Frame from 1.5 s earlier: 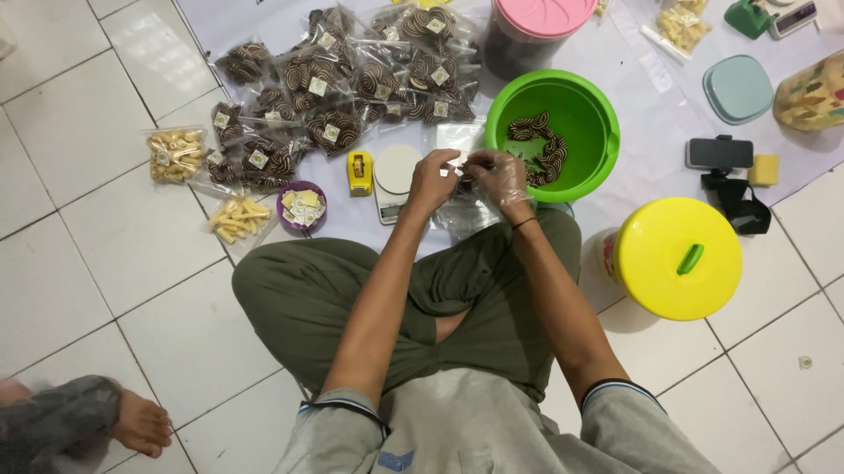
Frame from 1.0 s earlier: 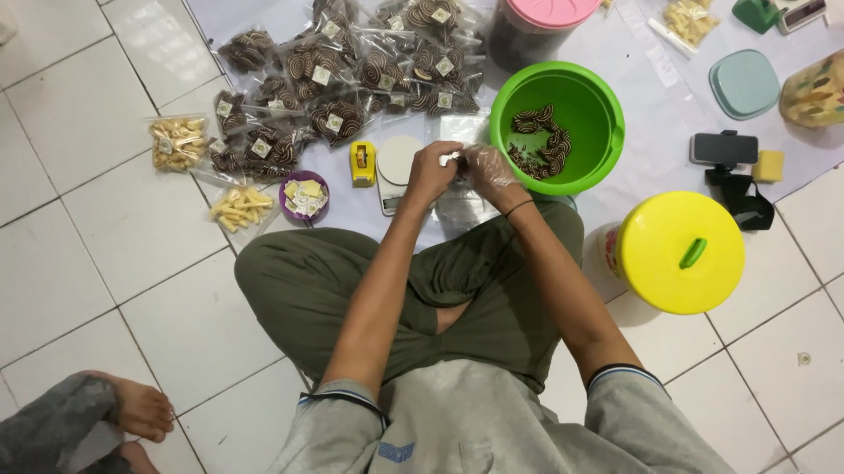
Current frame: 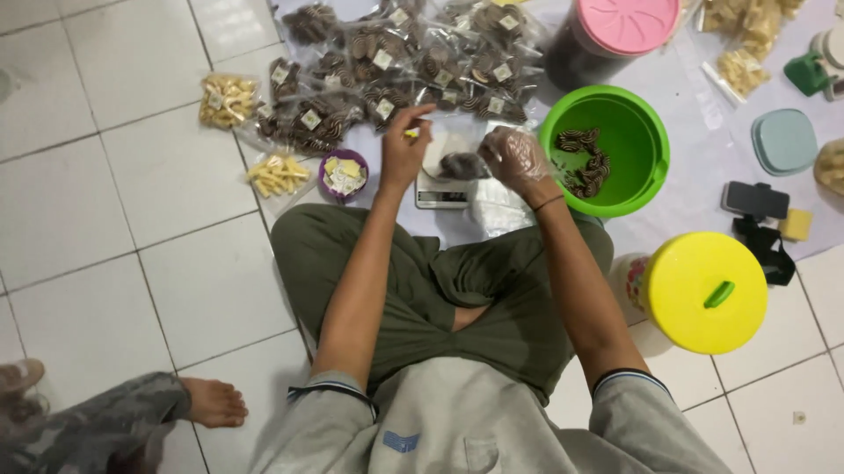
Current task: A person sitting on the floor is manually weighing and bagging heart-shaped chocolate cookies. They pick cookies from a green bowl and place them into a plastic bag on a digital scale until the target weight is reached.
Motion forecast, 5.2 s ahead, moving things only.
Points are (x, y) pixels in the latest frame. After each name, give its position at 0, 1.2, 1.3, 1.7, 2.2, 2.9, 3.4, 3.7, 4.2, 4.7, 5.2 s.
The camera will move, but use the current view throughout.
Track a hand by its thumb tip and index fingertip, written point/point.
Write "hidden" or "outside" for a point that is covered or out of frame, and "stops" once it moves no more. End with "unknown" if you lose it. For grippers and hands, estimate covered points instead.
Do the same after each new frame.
clear plastic bag of chocolate cookies: (462, 163) (438, 152) stops
left hand: (426, 126)/(435, 107) (351, 139)/(384, 164) (368, 138)/(391, 156) (371, 139)/(398, 154) (381, 144)/(400, 158) (438, 183)/(440, 167) (439, 185)/(443, 165) (447, 187)/(448, 167) (400, 145)/(399, 135) (410, 166)/(409, 157) (426, 188)/(433, 174)
right hand: (483, 152)/(488, 150) (496, 133)/(511, 119) (507, 127)/(519, 113) (538, 132)/(543, 123) (479, 142)/(507, 119) (468, 148)/(460, 142) (453, 145)/(451, 142) (481, 141)/(482, 138) (578, 142)/(580, 137) (504, 153)/(495, 146) (463, 158)/(458, 148)

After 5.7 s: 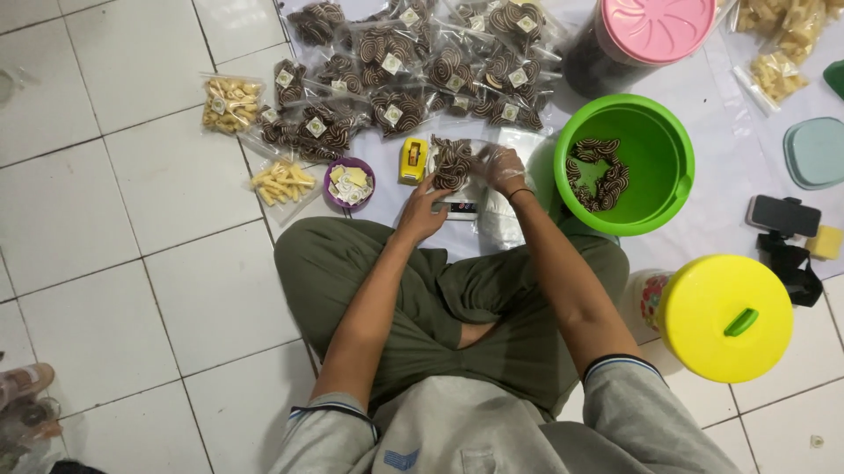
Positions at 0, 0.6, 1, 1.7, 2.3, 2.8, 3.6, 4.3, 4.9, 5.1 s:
left hand: (446, 208)/(452, 192) (420, 187)/(431, 169) (419, 177)/(427, 165) (451, 195)/(455, 169) (451, 196)/(457, 173) (452, 197)/(460, 177) (456, 192)/(466, 178) (450, 188)/(460, 173) (421, 169)/(429, 156) (422, 169)/(430, 157)
right hand: (465, 165)/(478, 161) (564, 158)/(567, 156) (622, 162)/(632, 152) (487, 171)/(485, 157) (477, 161)/(475, 151) (470, 161)/(464, 142) (469, 162)/(466, 155) (522, 177)/(521, 171) (606, 164)/(609, 157) (584, 163)/(583, 156)

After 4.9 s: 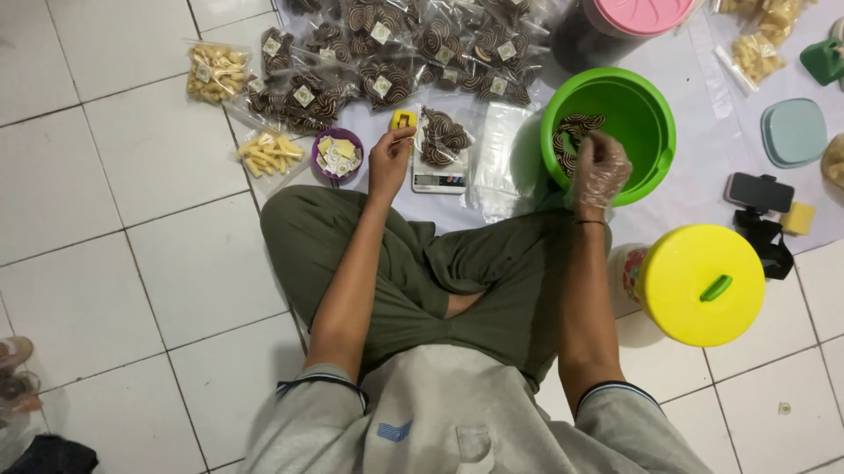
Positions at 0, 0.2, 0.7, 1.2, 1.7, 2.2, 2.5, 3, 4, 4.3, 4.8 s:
clear plastic bag of chocolate cookies: (443, 137) (443, 137) (443, 137) (466, 136) (461, 140) (445, 130) (445, 132) (438, 127) stops
left hand: (405, 144)/(414, 130) (406, 144)/(415, 131) (416, 155)/(423, 143) (412, 158)/(419, 147) (424, 166)/(423, 152) (439, 164)/(428, 145) (435, 174)/(420, 152) (406, 146)/(399, 124) (479, 169)/(485, 158) (453, 153)/(460, 145) (403, 142)/(408, 135)
right hand: (586, 139)/(589, 132) (565, 136)/(564, 130) (465, 183)/(479, 150) (472, 108)/(471, 111) (471, 115)/(472, 111) (466, 132)/(467, 128) (476, 159)/(482, 149) (520, 138)/(522, 132) (578, 156)/(571, 151) (575, 147)/(574, 144) (516, 143)/(516, 140)

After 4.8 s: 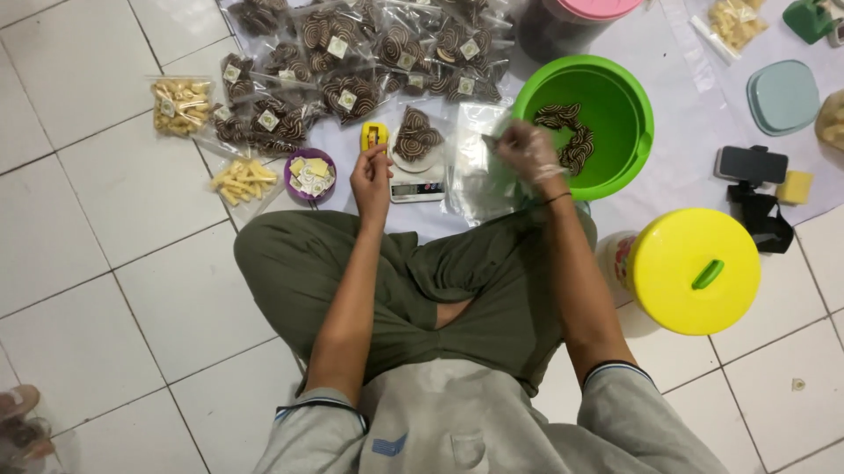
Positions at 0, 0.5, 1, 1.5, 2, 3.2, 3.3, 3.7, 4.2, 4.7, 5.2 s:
striped chocolate cookie piece: (489, 141) (465, 140) hidden hidden hidden hidden hidden hidden hidden hidden hidden
left hand: (381, 155)/(386, 148) (385, 163)/(390, 154) (378, 158)/(382, 147) (378, 159)/(383, 149) (407, 148)/(408, 118) (417, 142)/(424, 123) (418, 142)/(424, 123) (418, 141)/(423, 121) (419, 143)/(424, 125) (420, 142)/(424, 126) (421, 147)/(426, 135)
right hand: (499, 145)/(499, 141) (463, 138)/(462, 132) (502, 130)/(500, 126) (496, 146)/(481, 137) (454, 148)/(437, 133) (426, 143)/(437, 128) (427, 145)/(434, 129) (433, 138)/(437, 132) (431, 136)/(436, 126) (427, 141)/(436, 136) (428, 142)/(434, 141)

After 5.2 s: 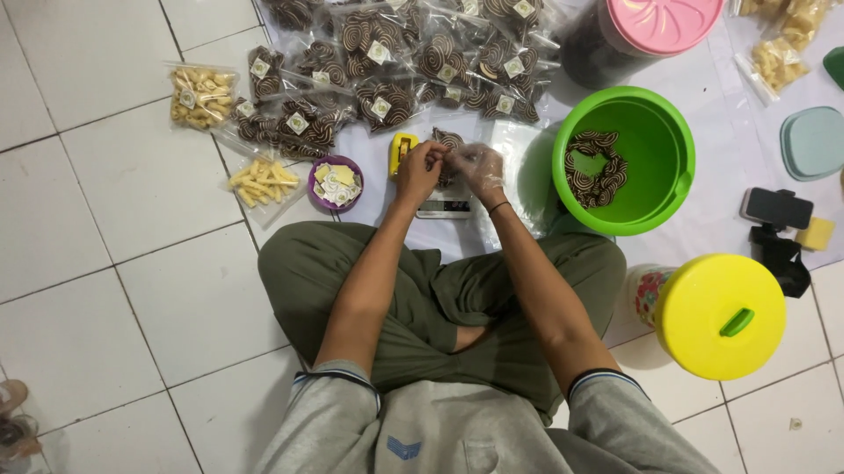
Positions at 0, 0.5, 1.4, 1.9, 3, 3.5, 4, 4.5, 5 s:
left hand: (439, 162)/(446, 150) (431, 162)/(437, 153) (442, 156)/(442, 150) (397, 154)/(398, 142) (432, 198)/(415, 163) (453, 163)/(452, 141) (432, 184)/(439, 146) (391, 168)/(381, 132) (421, 175)/(423, 156)
right hand: (447, 157)/(453, 155) (467, 162)/(473, 156) (485, 167)/(482, 156) (612, 169)/(619, 157) (477, 125)/(477, 125) (501, 126)/(499, 131) (525, 145)/(519, 140) (540, 153)/(532, 154) (487, 160)/(527, 157)

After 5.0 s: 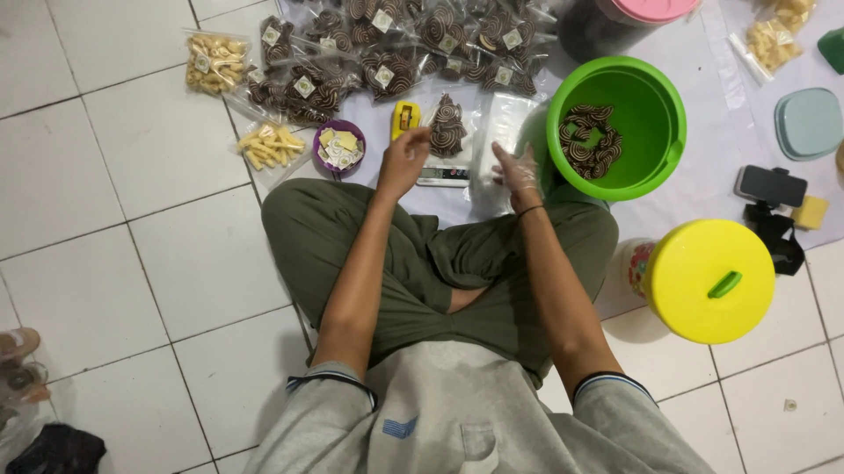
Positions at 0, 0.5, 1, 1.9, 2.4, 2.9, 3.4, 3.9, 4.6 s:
clear plastic bag of chocolate cookies: (446, 128) (515, 104) (474, 137) (483, 144) (479, 155) (489, 156) (489, 149) (485, 144) (516, 141)
small paper label: hidden hidden hidden (377, 123) (497, 126) (493, 139) (506, 124) (497, 111) (524, 115)
left hand: (428, 147)/(431, 130) (344, 162)/(345, 158) (359, 152)/(359, 150) (380, 127)/(376, 122) (492, 135)/(491, 129) (494, 140)/(492, 135) (509, 114)/(506, 109) (496, 103)/(491, 103) (528, 105)/(527, 99)
right hand: (491, 140)/(531, 143) (501, 116)/(496, 117) (495, 121)/(499, 114) (497, 139)/(495, 142) (508, 138)/(502, 137) (511, 130)/(506, 132) (511, 126)/(504, 129) (512, 138)/(508, 140) (537, 117)/(526, 105)

